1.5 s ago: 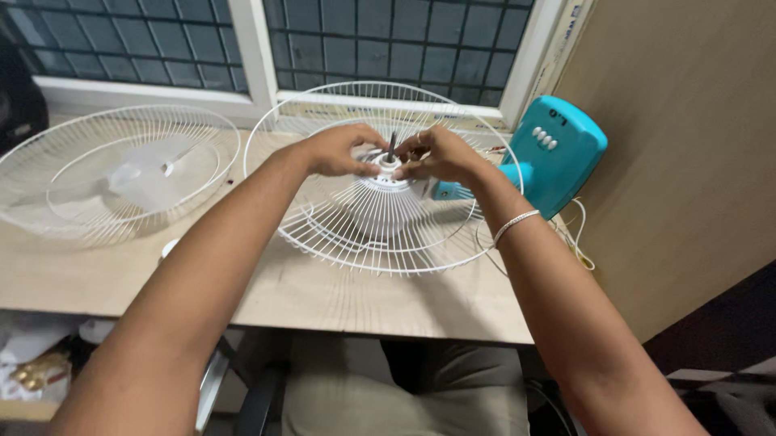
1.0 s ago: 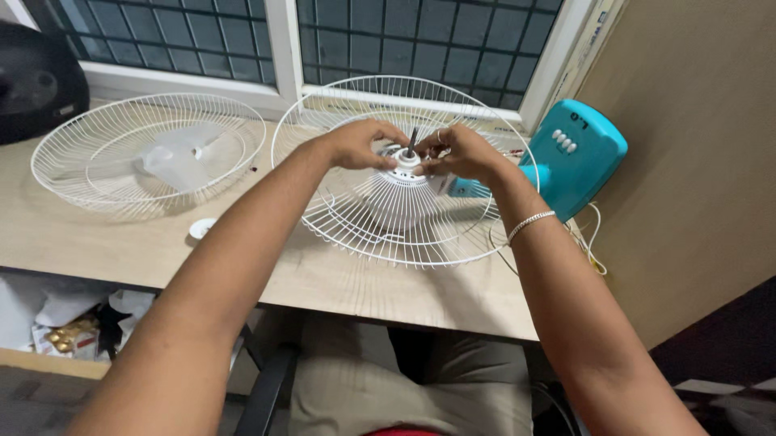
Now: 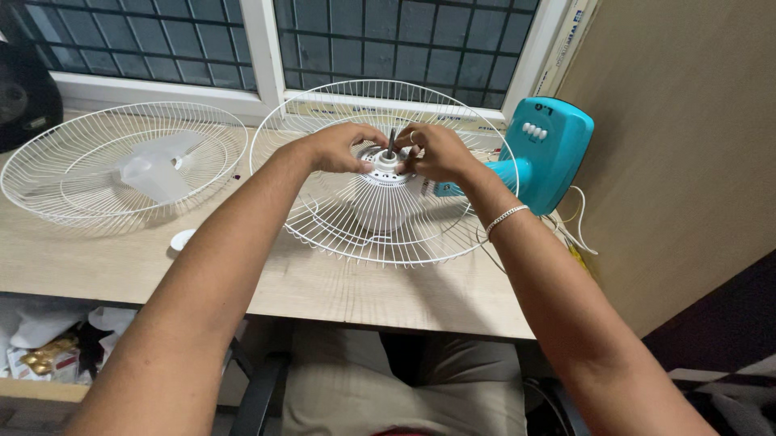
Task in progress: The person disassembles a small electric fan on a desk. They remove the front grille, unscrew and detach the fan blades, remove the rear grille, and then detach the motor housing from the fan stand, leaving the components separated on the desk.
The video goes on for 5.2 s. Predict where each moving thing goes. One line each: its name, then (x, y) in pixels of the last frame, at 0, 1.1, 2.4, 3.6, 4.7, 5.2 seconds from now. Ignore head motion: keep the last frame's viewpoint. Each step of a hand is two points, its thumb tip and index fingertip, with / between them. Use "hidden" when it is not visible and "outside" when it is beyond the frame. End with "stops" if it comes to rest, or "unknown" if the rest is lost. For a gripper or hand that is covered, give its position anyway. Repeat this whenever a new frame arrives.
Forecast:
left hand: (372, 176)/(388, 145) (379, 165)/(388, 144) (377, 163)/(368, 148) (375, 156)/(372, 147) stops
right hand: (401, 171)/(396, 146) (403, 170)/(399, 148) (397, 170)/(386, 142) (397, 174)/(396, 145) (397, 173)/(388, 128) (403, 173)/(392, 130)

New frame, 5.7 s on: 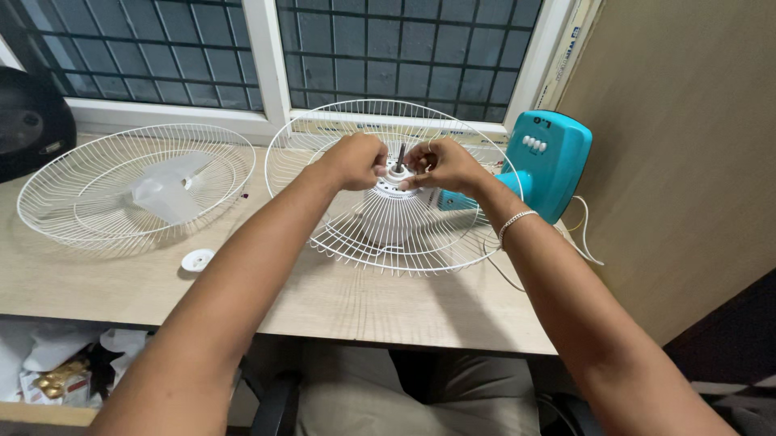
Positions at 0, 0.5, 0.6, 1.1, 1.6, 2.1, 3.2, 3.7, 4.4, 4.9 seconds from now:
left hand: (377, 174)/(376, 170) (390, 200)/(371, 179) (389, 199)/(371, 178) (390, 197)/(375, 180) (390, 196)/(376, 182) (388, 197)/(381, 184) (389, 196)/(379, 168) (388, 195)/(378, 167) (381, 189)/(375, 174) (384, 188)/(381, 168)
right hand: (405, 190)/(407, 166) (403, 191)/(405, 164) (404, 192)/(404, 165) (409, 189)/(403, 167) (410, 187)/(403, 165) (414, 175)/(398, 162) (414, 173)/(406, 162) (406, 193)/(409, 166) (403, 187)/(400, 172) (414, 178)/(403, 167)

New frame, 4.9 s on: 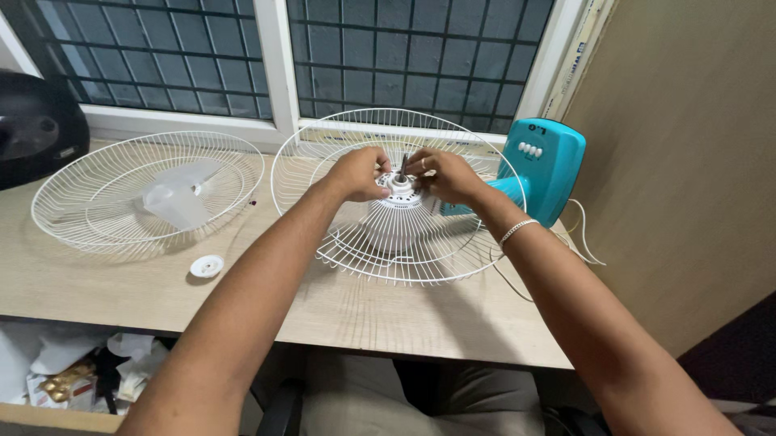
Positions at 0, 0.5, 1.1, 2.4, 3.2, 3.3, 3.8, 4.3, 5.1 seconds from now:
right hand: (417, 186)/(406, 175) (414, 198)/(411, 170) (410, 193)/(409, 174) (431, 183)/(422, 187) (428, 184)/(413, 171) (426, 184)/(410, 166) (434, 186)/(414, 177) (432, 185)/(412, 171) (426, 186)/(411, 169)

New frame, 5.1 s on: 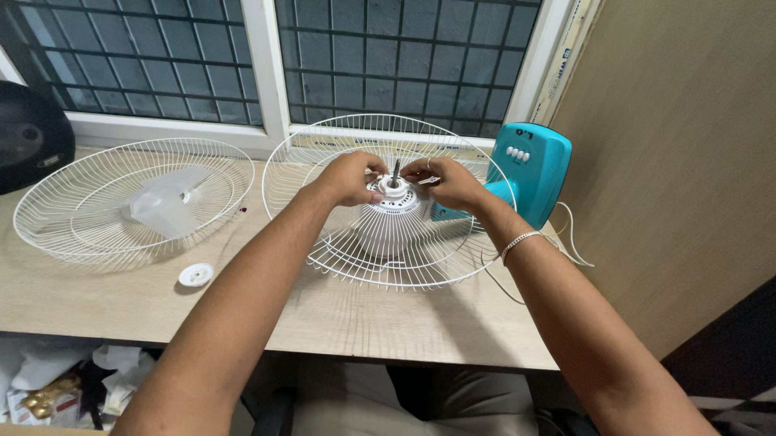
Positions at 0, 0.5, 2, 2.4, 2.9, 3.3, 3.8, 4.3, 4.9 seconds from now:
white plastic ring nut: (393, 187) (392, 187) (391, 187) (392, 185) (391, 186) (391, 186) (391, 187) (391, 186) (391, 168)
left hand: (379, 203)/(380, 179) (378, 204)/(375, 178) (377, 205)/(376, 184) (377, 203)/(374, 183) (376, 204)/(373, 183) (376, 203)/(376, 181) (376, 204)/(377, 181) (377, 205)/(378, 180) (387, 184)/(389, 154)
right hand: (417, 191)/(402, 175) (416, 192)/(407, 184) (402, 194)/(403, 175) (400, 200)/(401, 172) (400, 203)/(396, 171) (399, 204)/(396, 172) (400, 204)/(395, 172) (407, 201)/(390, 171) (399, 179)/(393, 155)

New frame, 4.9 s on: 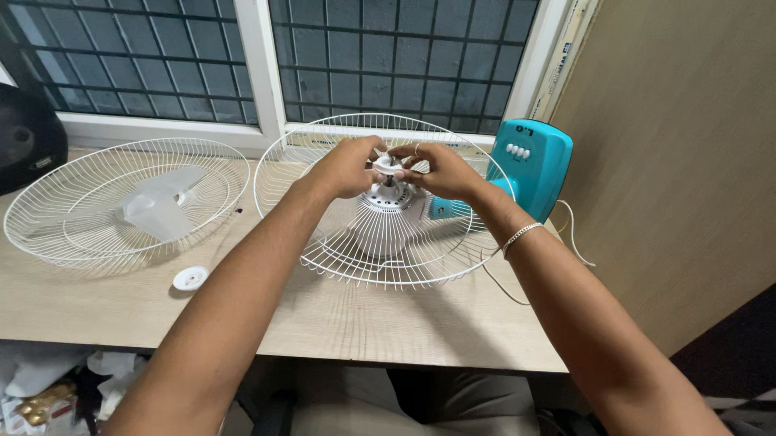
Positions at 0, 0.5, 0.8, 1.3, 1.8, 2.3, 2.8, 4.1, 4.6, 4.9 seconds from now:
white plastic ring nut: (387, 166) (388, 162) (387, 160) (384, 146) (337, 119) (211, 230) (190, 294) (190, 305) (180, 292) (179, 288)
left hand: (382, 182)/(384, 151) (381, 173)/(377, 155) (383, 169)/(382, 149) (379, 155)/(384, 140) (336, 136)/(333, 123) (205, 244)/(209, 229) (187, 306)/(165, 277) (207, 314)/(193, 291) (181, 305)/(176, 287) (234, 295)/(228, 283)
right hand: (395, 177)/(389, 152) (396, 174)/(388, 143) (396, 174)/(387, 143) (389, 161)/(384, 128) (356, 135)/(361, 115) (241, 227)/(230, 205) (222, 328)/(199, 276) (255, 321)/(241, 309) (257, 320)/(243, 311) (262, 310)/(251, 304)

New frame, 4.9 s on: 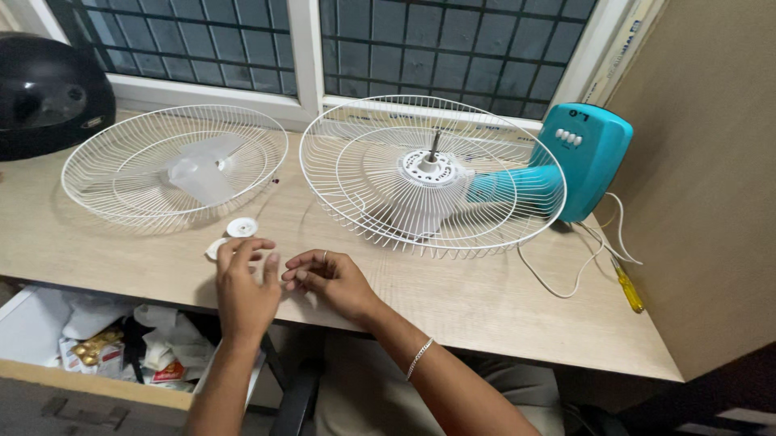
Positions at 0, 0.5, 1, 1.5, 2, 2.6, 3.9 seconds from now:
white wire rear fan grille: (429, 168) (429, 168) (429, 168) (429, 168) (428, 163) (433, 137) (306, 135)
left hand: (274, 258)/(269, 245) (327, 220)/(330, 219) (255, 176)/(280, 182) (283, 146)/(296, 157) (325, 158)/(346, 161) (323, 143)/(327, 136) (146, 200)/(188, 178)
right hand: (300, 274)/(289, 268) (336, 262)/(327, 260) (546, 214)/(533, 208) (587, 174)/(558, 178) (546, 181)/(532, 181) (546, 185)/(553, 169) (430, 175)/(446, 163)

